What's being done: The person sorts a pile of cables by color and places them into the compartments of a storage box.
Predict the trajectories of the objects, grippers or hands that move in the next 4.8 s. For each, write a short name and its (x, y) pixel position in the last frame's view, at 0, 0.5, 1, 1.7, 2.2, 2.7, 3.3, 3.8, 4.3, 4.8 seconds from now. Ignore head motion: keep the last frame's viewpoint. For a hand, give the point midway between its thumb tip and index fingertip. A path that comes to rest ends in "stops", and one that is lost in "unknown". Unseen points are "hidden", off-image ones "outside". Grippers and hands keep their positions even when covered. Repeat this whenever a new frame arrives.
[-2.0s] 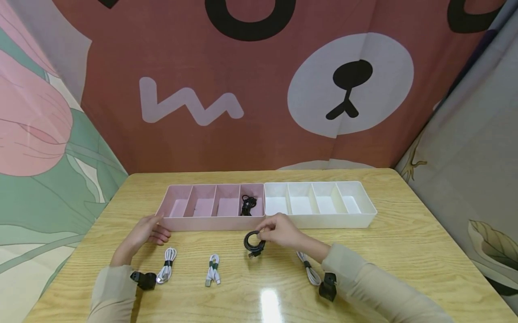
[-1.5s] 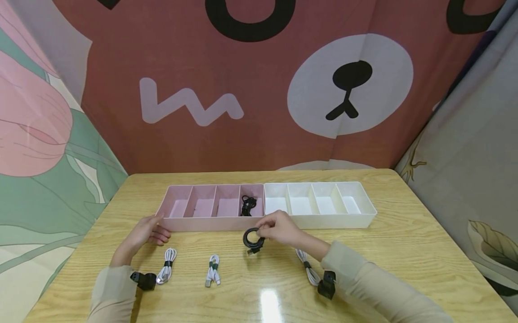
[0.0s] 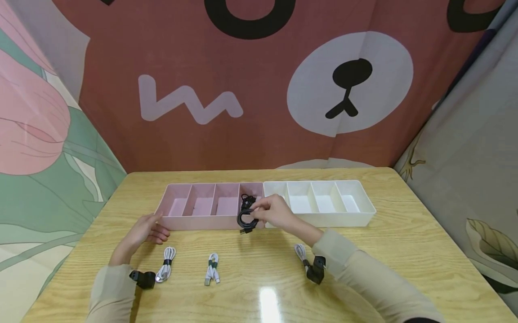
coiled black cable: (247, 220) (245, 215) (240, 208) (232, 201) (229, 199) (228, 197) (226, 201) (228, 206) stops
right hand: (254, 214) (251, 208) (246, 203) (238, 195) (235, 193) (234, 192) (233, 191) (237, 191) stops

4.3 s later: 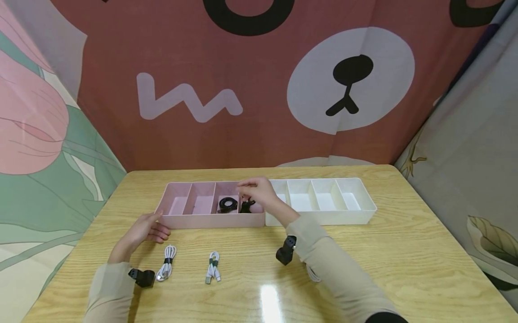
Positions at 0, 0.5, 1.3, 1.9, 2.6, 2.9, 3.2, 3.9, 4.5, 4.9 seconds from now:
right hand: (238, 187) (240, 189) (244, 196) (251, 201) (261, 209) (264, 212) (267, 216) (276, 221) (285, 228) (289, 232)

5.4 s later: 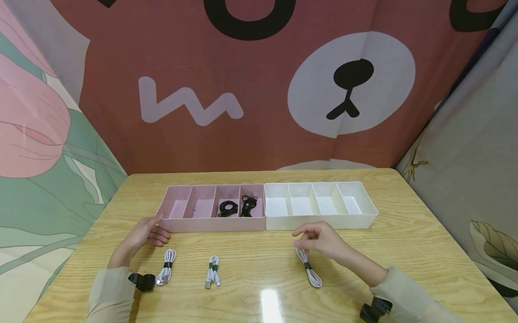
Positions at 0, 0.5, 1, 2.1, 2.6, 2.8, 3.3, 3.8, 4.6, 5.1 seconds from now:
white cable with dark blue tie: (308, 266) (308, 266) (308, 266) (308, 266) (309, 266) (309, 265) (308, 262) (308, 259) (309, 252) (307, 245)
right hand: (296, 241) (301, 243) (302, 244) (301, 249) (301, 250) (302, 250) (303, 247) (303, 243) (306, 235) (305, 228)

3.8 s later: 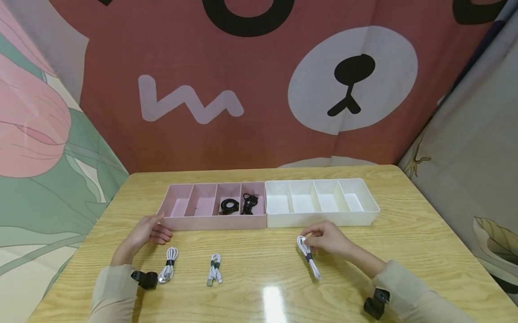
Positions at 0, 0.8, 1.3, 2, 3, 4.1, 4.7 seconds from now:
white cable with dark blue tie: (309, 257) (310, 250) (308, 242) (307, 234) (305, 216) (298, 204) (292, 197)
right hand: (305, 241) (307, 233) (306, 226) (305, 217) (304, 200) (300, 188) (295, 183)

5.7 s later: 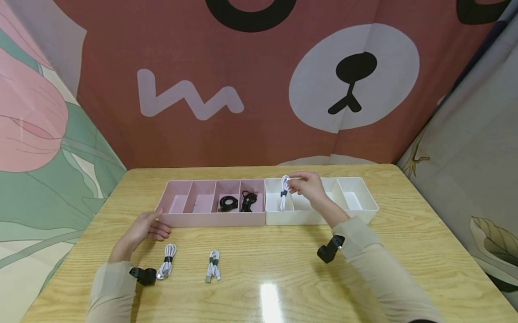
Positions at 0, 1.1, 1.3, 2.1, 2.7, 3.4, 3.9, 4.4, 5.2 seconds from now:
white cable with dark blue tie: (284, 193) (270, 202) stops
right hand: (290, 178) (285, 179) (278, 183) (258, 210) (252, 218) (242, 229) (238, 232) (234, 237) (226, 243)

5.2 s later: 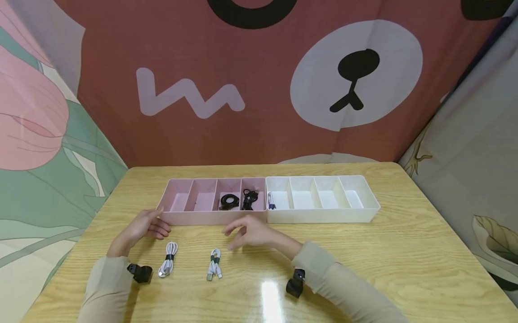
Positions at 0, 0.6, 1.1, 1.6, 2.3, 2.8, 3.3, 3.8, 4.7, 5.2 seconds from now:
right hand: (227, 241) (224, 243) (222, 245) (218, 250) (215, 255) (215, 257) (216, 259) (218, 259) (219, 254) (220, 252)

